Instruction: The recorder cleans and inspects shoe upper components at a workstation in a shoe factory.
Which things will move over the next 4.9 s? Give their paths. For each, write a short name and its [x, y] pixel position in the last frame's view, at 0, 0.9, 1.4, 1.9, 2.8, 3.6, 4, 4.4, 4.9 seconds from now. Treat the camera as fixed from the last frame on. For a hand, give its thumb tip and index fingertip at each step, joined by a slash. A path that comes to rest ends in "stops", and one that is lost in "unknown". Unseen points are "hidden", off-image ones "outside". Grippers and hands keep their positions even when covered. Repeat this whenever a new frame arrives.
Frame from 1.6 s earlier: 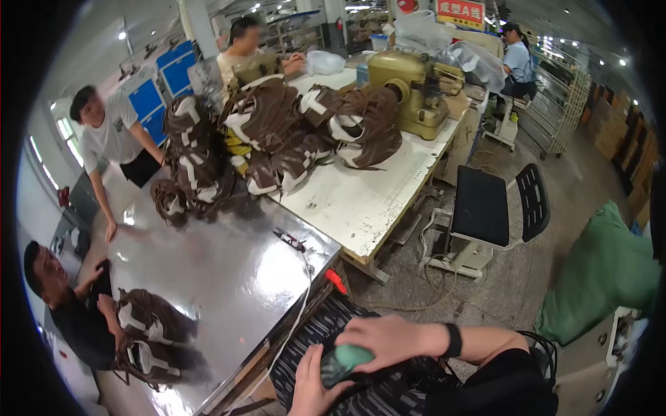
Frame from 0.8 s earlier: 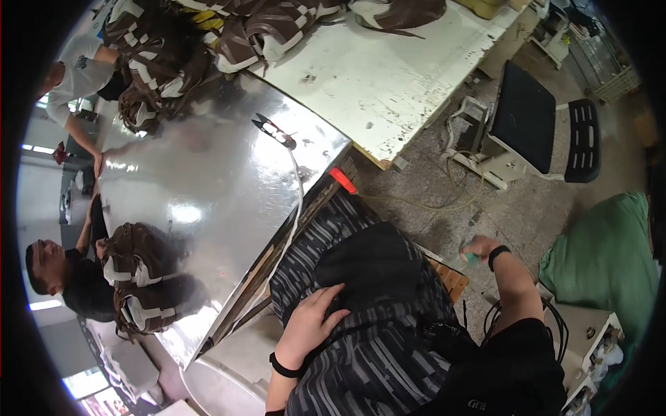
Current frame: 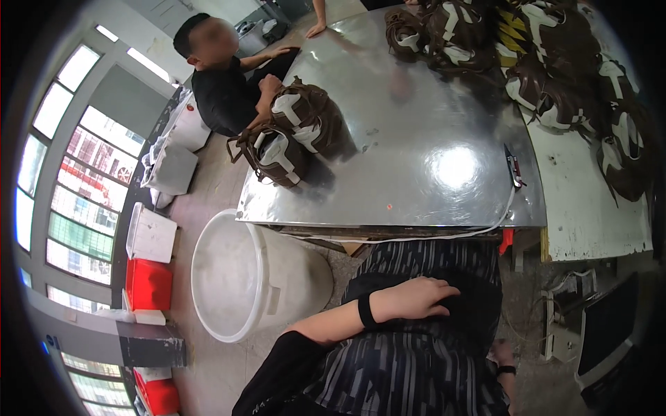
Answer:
thread snips on a white cord: [513, 166] [513, 166] [513, 166] [513, 166] [362, 255] hidden hidden hidden hidden
red air blow gun: [506, 239] [506, 239] [503, 243] [498, 241] [498, 241] [498, 241] [513, 245] [512, 241] [475, 243]
left hand: [445, 315]/[456, 292] [361, 310]/[370, 295] [412, 287]/[424, 268] [403, 284]/[412, 270] [348, 251]/[362, 240] [285, 245]/[274, 232] [252, 223]/[250, 214] [289, 117]/[281, 101] [315, 120]/[301, 109]
right hand: [493, 341]/[493, 345] [498, 252]/[505, 249] [501, 246]/[507, 247] [527, 227]/[529, 220] [362, 271]/[358, 262] [460, 267]/[455, 266] [505, 248]/[511, 245] [502, 241]/[507, 239] [468, 245]/[476, 236]

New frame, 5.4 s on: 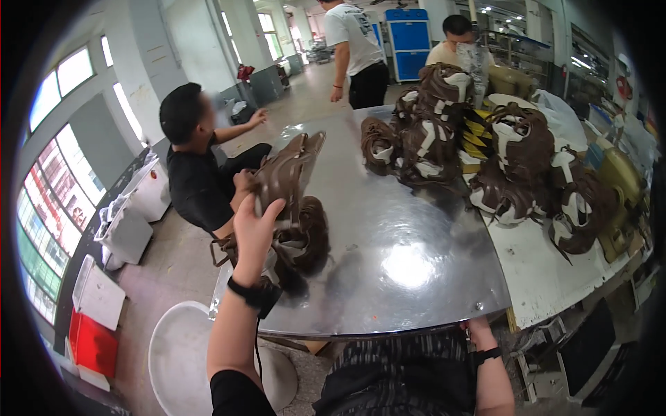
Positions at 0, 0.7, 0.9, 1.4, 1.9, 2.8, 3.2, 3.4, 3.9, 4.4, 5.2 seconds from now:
red air blow gun: [451, 351] [455, 384] [454, 377] [426, 371] [412, 329] [455, 365] [450, 360] [422, 374] [397, 364] [426, 352] [440, 371]
brown and white shoe upper: [285, 177] [366, 297] [368, 296] [372, 291] [368, 286] [376, 230] [365, 302] [366, 301] [369, 302] [356, 306] [405, 231]
left hand: [286, 201]/[277, 197] [333, 306]/[337, 313] [328, 300]/[342, 305] [325, 289]/[339, 293] [322, 284]/[338, 291] [366, 246]/[362, 242] [307, 291]/[321, 296] [314, 294]/[329, 303] [322, 289]/[334, 300] [302, 292]/[314, 307] [382, 264]/[389, 247]
right hand: [462, 310]/[462, 306] [446, 395]/[447, 381] [447, 386]/[446, 374] [424, 380]/[432, 365] [406, 338]/[417, 333] [447, 369]/[442, 368] [443, 368]/[440, 358] [418, 384]/[425, 372] [394, 370]/[407, 360] [418, 360]/[416, 356] [430, 380]/[429, 374]

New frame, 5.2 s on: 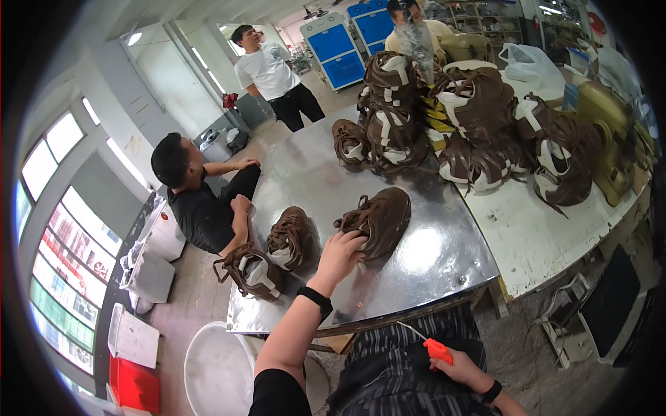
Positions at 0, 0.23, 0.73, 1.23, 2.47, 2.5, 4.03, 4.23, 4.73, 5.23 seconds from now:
red air blow gun: [438, 352] [437, 350] [445, 355] [453, 350] [460, 349] [460, 349] [455, 345] [453, 347] [418, 334] [384, 295]
brown and white shoe upper: [375, 222] [345, 212] [329, 129] [350, 151] stops
brown and white shoe upper: [381, 226] [381, 226] [381, 226] [381, 226] [534, 112] [534, 111] [527, 107] stops
brown and white shoe upper: [290, 238] [290, 238] [290, 238] [290, 238] [290, 238] [290, 238] [305, 245] [351, 257] [367, 268] [362, 262]
left hand: [362, 256]/[365, 239] [335, 232]/[330, 219] [342, 136]/[329, 118] [348, 200]/[345, 192] [521, 105]/[523, 93] [522, 110]/[525, 96] [315, 253]/[306, 246] [318, 261]/[329, 255] [324, 274]/[338, 274] [317, 265]/[334, 271]
right hand: [432, 361]/[433, 356] [432, 359]/[430, 352] [442, 369]/[442, 358] [448, 356]/[445, 353] [457, 359]/[453, 353] [456, 359]/[452, 354] [450, 353]/[447, 353] [449, 356]/[445, 351] [413, 347]/[423, 338] [379, 307]/[397, 302]

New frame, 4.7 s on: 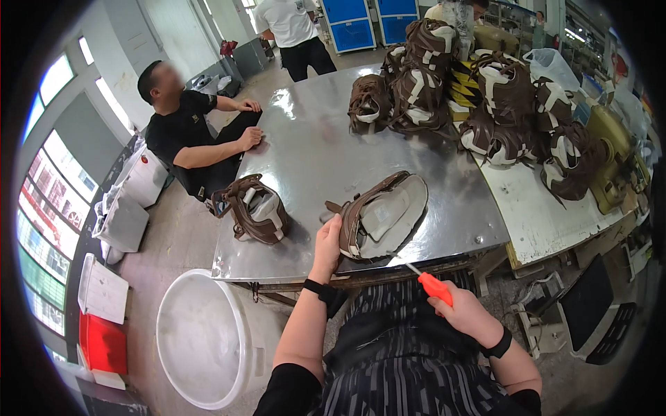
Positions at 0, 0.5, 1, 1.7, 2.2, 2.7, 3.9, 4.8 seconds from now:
red air blow gun: [435, 288] [406, 243] [436, 258] [444, 289] [443, 298] [439, 306] [442, 221] [461, 296]
brown and white shoe upper: [381, 216] [375, 210] [374, 211] [376, 210] [377, 175] [374, 166] [389, 211] [402, 193]
left hand: [337, 217]/[351, 219] [329, 206]/[346, 215] [330, 209]/[344, 215] [331, 210]/[346, 216] [374, 191]/[367, 177] [350, 202]/[352, 187] [352, 205]/[370, 211] [383, 236]/[378, 212]
right hand: [432, 301]/[438, 293] [403, 254]/[416, 253] [431, 269]/[440, 268] [440, 297]/[436, 297] [438, 305]/[435, 302] [435, 315]/[431, 310] [435, 230]/[442, 234] [459, 301]/[451, 302]

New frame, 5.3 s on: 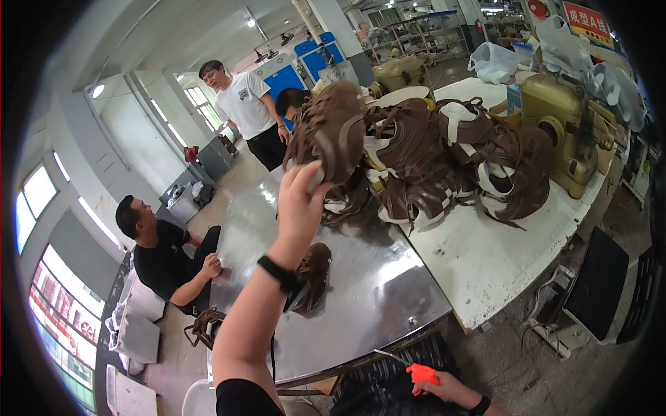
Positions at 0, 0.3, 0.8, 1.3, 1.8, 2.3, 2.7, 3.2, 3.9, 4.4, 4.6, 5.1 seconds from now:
red air blow gun: [423, 375] [424, 380] [427, 374] [430, 371] [427, 368] [426, 365] [425, 361] [425, 357] [430, 357] [427, 358] [426, 358] [424, 366]
brown and white shoe upper: [329, 135] [398, 128] stops
brown and white shoe upper: [311, 278] [311, 278] [311, 278] [273, 219] [285, 205] stops
brown and white shoe upper: [208, 329] [208, 329] [208, 329] [208, 329] [208, 329] [208, 329] [208, 329] [208, 329] [208, 329] [218, 333] [207, 328] [284, 319]
left hand: [325, 185]/[318, 164] [371, 159]/[384, 136] [293, 281]/[285, 277] [271, 243]/[259, 238] [309, 230]/[304, 217] [319, 362]/[310, 346] [313, 356]/[308, 346] [309, 356]/[307, 348] [240, 342]/[232, 333] [240, 338]/[229, 332] [227, 345]/[216, 339] [260, 336]/[266, 326]
right hand: [419, 385]/[414, 383] [422, 390]/[418, 381] [423, 382]/[419, 380] [429, 379]/[424, 384] [426, 375]/[420, 377] [424, 372]/[419, 373] [424, 364]/[420, 370] [423, 361]/[421, 368] [430, 360]/[425, 367] [427, 362]/[423, 368] [427, 362]/[423, 368] [424, 372]/[420, 375]

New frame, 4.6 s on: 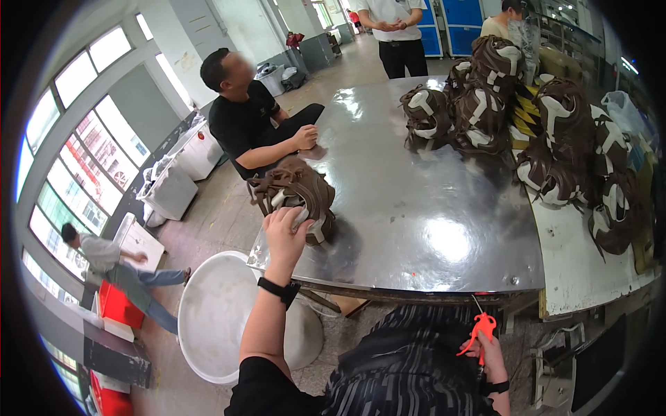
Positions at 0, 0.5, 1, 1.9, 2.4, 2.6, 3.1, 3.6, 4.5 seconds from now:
red air blow gun: [483, 327] [480, 333] [440, 304] [451, 286] [471, 330] [470, 330] [461, 333] [473, 326] [487, 294]
brown and white shoe upper: [296, 194] [397, 219] [398, 232] [394, 223] [407, 197] [394, 187] [356, 185] [435, 245] [431, 242]
brown and white shoe upper: hidden hidden hidden hidden [424, 212] [407, 202] [396, 206] stops
left hand: [312, 223]/[303, 211] [363, 226]/[371, 219] [351, 226]/[364, 227] [346, 222]/[364, 222] [387, 205]/[384, 194] [363, 191]/[364, 184] [335, 183]/[336, 178] [395, 241]/[405, 239] [390, 237]/[401, 240]
right hand: [482, 331]/[472, 335] [480, 339]/[471, 341] [434, 317]/[446, 305] [446, 294]/[442, 294] [467, 334]/[460, 335] [464, 336]/[458, 336] [455, 340]/[453, 330] [464, 338]/[475, 329] [481, 299]/[476, 304]

